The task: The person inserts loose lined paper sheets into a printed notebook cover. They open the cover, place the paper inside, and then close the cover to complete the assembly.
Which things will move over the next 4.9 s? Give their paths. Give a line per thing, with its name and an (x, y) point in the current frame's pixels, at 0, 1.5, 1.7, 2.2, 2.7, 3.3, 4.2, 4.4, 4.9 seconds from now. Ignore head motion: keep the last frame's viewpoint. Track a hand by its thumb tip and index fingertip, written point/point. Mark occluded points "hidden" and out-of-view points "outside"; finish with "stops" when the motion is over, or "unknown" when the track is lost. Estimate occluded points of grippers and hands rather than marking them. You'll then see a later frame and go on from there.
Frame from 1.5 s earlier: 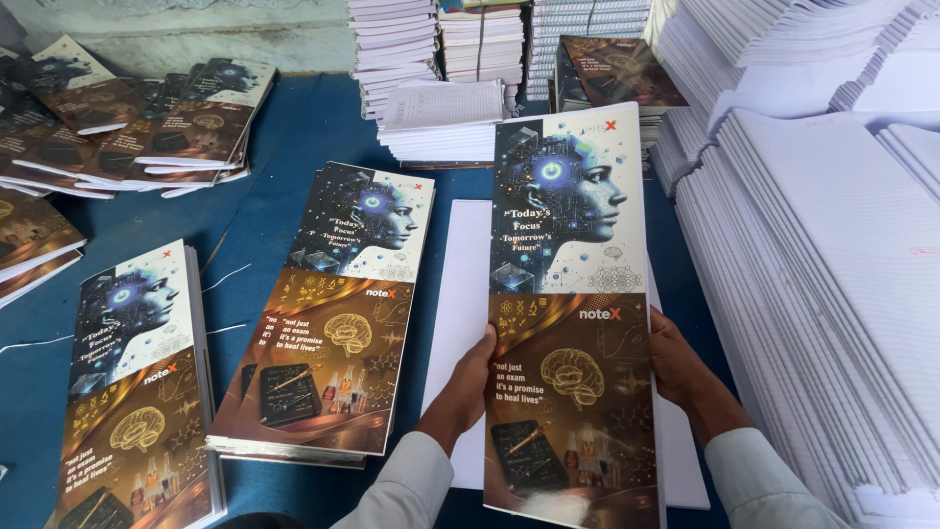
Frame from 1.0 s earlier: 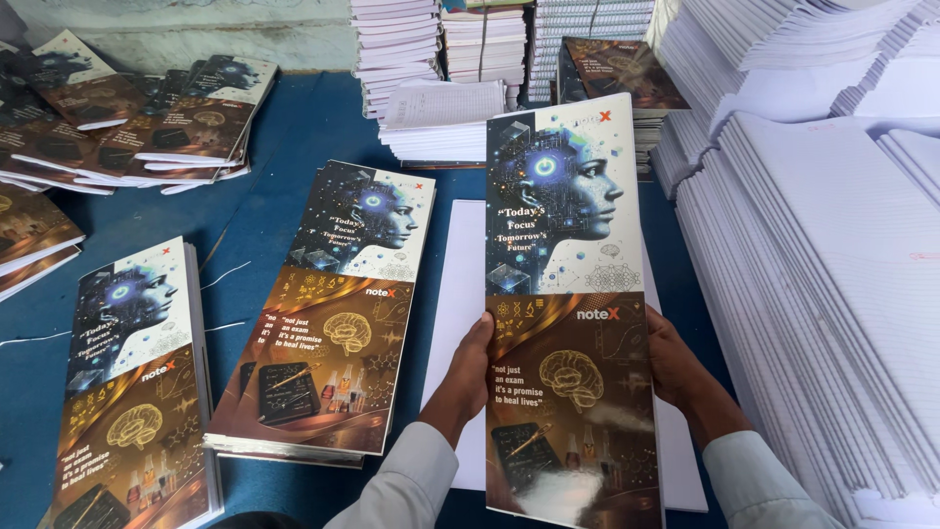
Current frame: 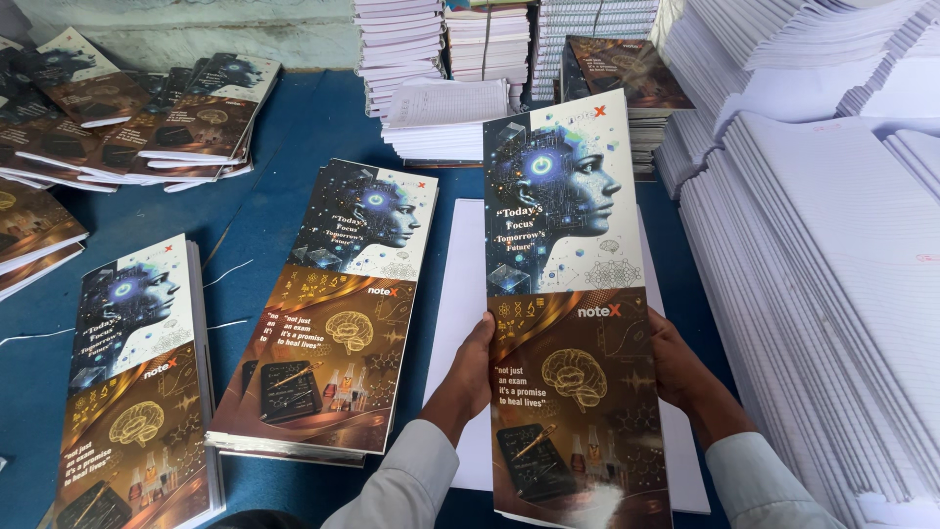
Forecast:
notebook with printed noteX cover: (570, 303) (577, 297) (575, 300) (569, 327) (559, 330) (552, 334) stops
left hand: (485, 315)/(514, 322) (496, 304)/(520, 312) (499, 305)/(516, 314) (517, 324)/(522, 328) (508, 325)/(512, 332) (511, 330)/(513, 329) (521, 404)/(517, 394) (518, 409)/(512, 388) (515, 399)/(513, 389)
right hand: (622, 325)/(607, 309) (621, 327)/(610, 319) (622, 326)/(609, 315) (612, 329)/(602, 319) (598, 358)/(588, 362) (595, 360)/(603, 361) (599, 348)/(602, 343) (598, 348)/(599, 343) (593, 354)/(600, 338)

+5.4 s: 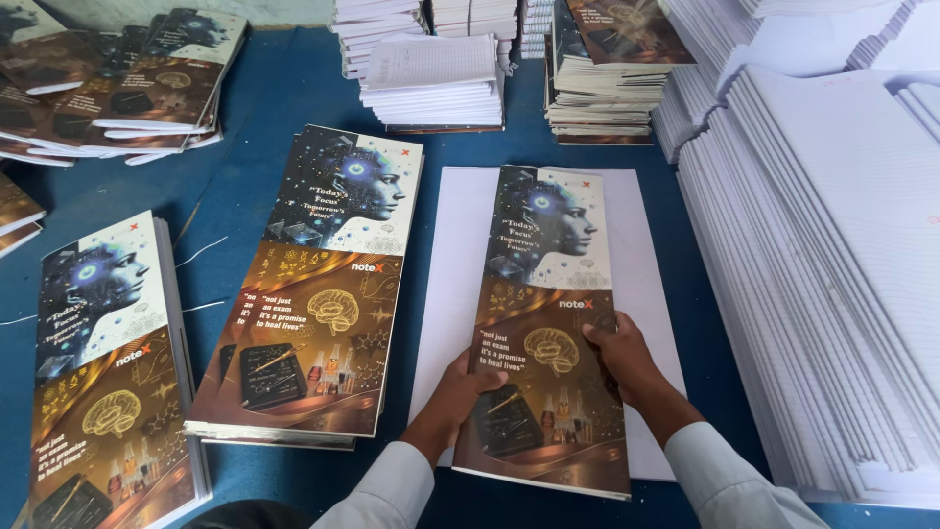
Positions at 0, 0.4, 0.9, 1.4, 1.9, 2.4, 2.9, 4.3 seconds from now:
notebook with printed noteX cover: (546, 310) (546, 310) (536, 299) (487, 266) (269, 235) (77, 316) (95, 388) (118, 378)
left hand: (503, 377)/(497, 351) (510, 377)/(502, 361) (497, 374)/(488, 346) (443, 349)/(440, 319) (209, 349)/(213, 314) (15, 445)/(25, 414) (31, 489)/(39, 469) (78, 479)/(55, 472)
right hand: (586, 325)/(591, 318) (585, 327)/(588, 317) (590, 316)/(585, 318) (565, 337)/(562, 336) (550, 367)/(567, 339) (563, 369)/(582, 343) stops

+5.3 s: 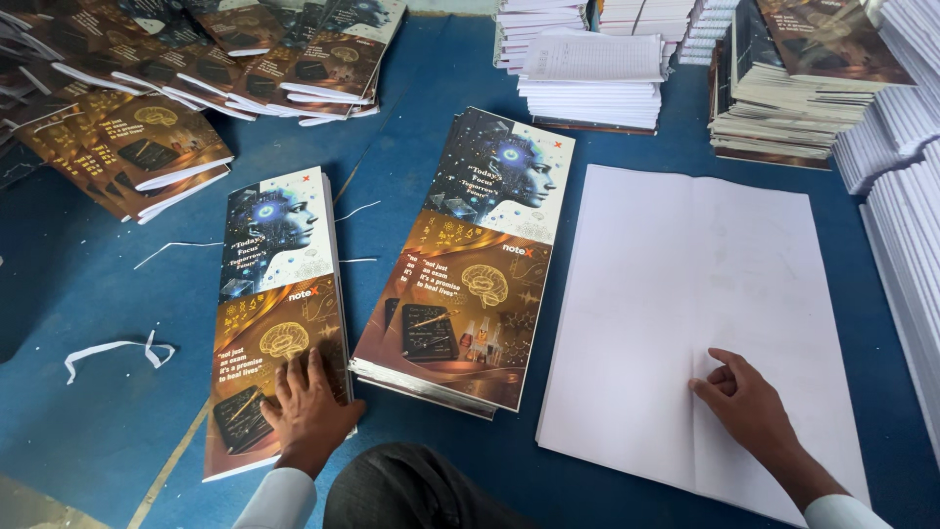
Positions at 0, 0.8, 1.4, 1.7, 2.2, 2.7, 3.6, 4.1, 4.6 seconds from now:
notebook with printed noteX cover: (278, 306) (322, 291) stops
left hand: (361, 412)/(308, 348) (427, 290)/(430, 285) (586, 327)/(581, 323) (590, 347)/(580, 331) (594, 340)/(584, 326) (593, 336)/(583, 323) (592, 334)/(562, 325) (580, 358)/(578, 331) (580, 353)/(584, 344)
right hand: (694, 384)/(716, 356) (686, 387)/(705, 358) (686, 389)/(706, 360) (631, 409)/(648, 371) (581, 460)/(590, 401) (599, 428)/(597, 422) (637, 371)/(632, 391) (648, 368)/(632, 375) (772, 391)/(817, 379)

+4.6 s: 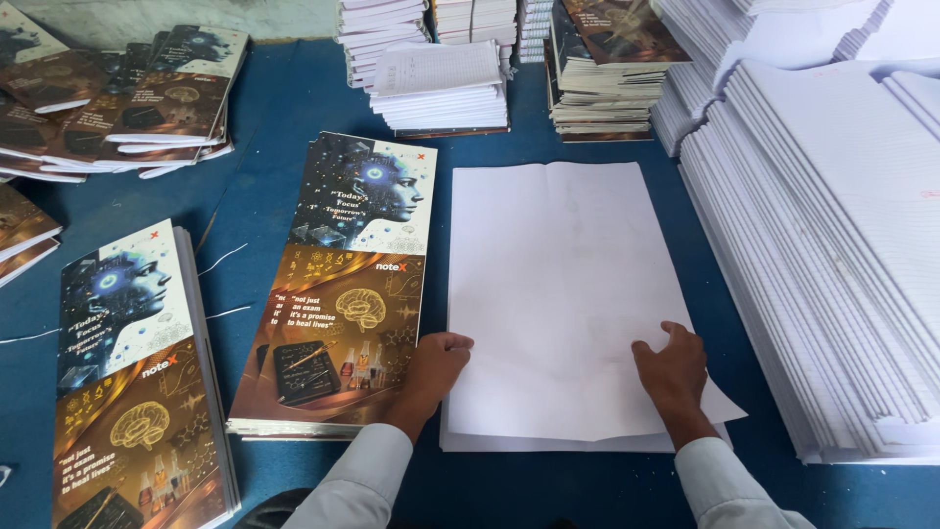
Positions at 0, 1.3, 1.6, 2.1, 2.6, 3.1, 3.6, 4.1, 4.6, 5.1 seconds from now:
white index sheet: (566, 291) (567, 299) (558, 303) (561, 304) (555, 305) (552, 302) (556, 301) (557, 303) (551, 303) (562, 306)
folded bundle of lined sheets: (867, 198) (867, 198) (867, 198) (927, 208) (912, 219) (896, 220) (899, 220) (882, 205) (711, 217) (668, 283)
left hand: (465, 353)/(470, 344) (482, 345)/(486, 309) (484, 351)/(490, 310) stops
right hand: (634, 347)/(667, 327) (785, 265)/(821, 225) (874, 267)/(914, 245) (869, 278)/(904, 257) (922, 256)/outside (924, 283)/outside outside outside (740, 264)/(733, 255) (709, 314)/(710, 311)

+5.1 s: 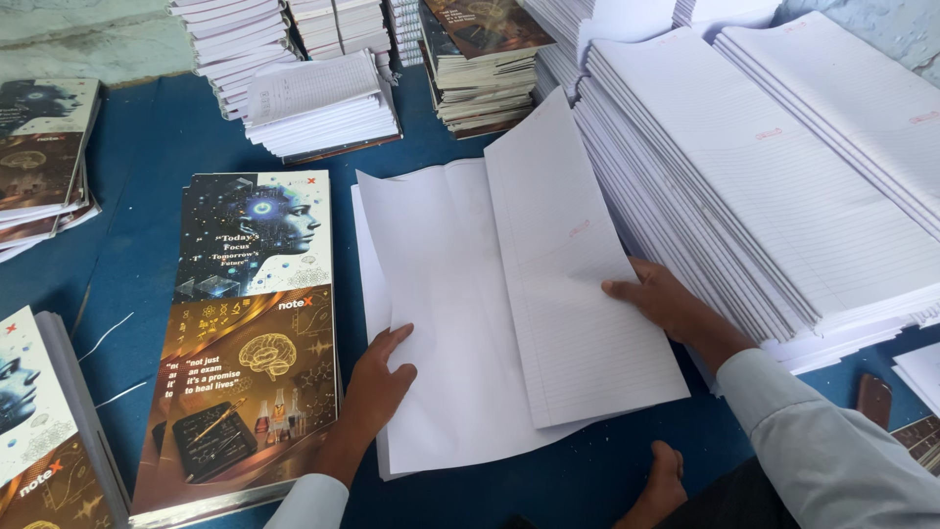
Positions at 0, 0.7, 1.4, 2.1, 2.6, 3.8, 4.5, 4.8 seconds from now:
white index sheet: (482, 304) (470, 305) (471, 303) (472, 303) (460, 284) (530, 280) stops
folded bundle of lined sheets: (567, 264) (544, 276) (542, 278) (543, 286) (541, 289) (603, 315) (594, 277) hidden
left hand: (409, 370)/(411, 327) (408, 371)/(409, 328) (408, 371)/(409, 328) (411, 365)/(412, 316) (475, 335)/(476, 288) (590, 332)/(563, 280) (597, 335)/(565, 289) (599, 333)/(570, 300)
right hand: (607, 286)/(611, 282) (587, 299)/(589, 292) (585, 299)/(586, 293) (586, 302)/(590, 296) (583, 305)/(587, 298) (603, 264)/(594, 282) (577, 282)/(590, 297) (577, 285)/(592, 301)

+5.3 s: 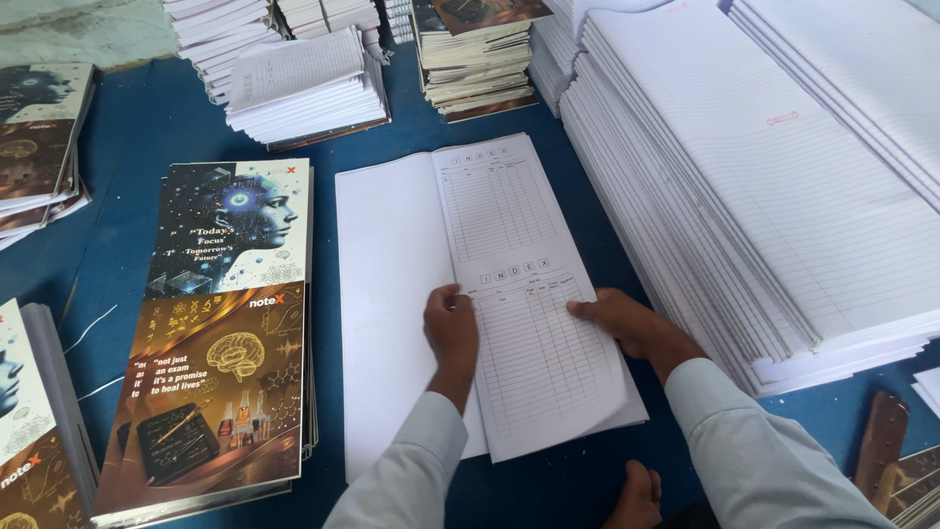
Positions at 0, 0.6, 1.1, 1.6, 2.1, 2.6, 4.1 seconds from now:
white index sheet: (519, 279) (514, 283) (500, 287) (504, 283) (502, 284) (500, 291) (455, 193)
left hand: (461, 299)/(457, 289) (453, 286)/(460, 292) (444, 286)/(451, 286) (444, 279)/(453, 283) (443, 281)/(453, 284) (444, 294)/(450, 291) (366, 130)/(377, 120)
right hand: (570, 304)/(577, 313) (559, 305)/(558, 315) (534, 300)/(548, 314) (549, 271)/(551, 293) (545, 282)/(550, 304) (551, 284)/(553, 296) (524, 245)/(517, 226)

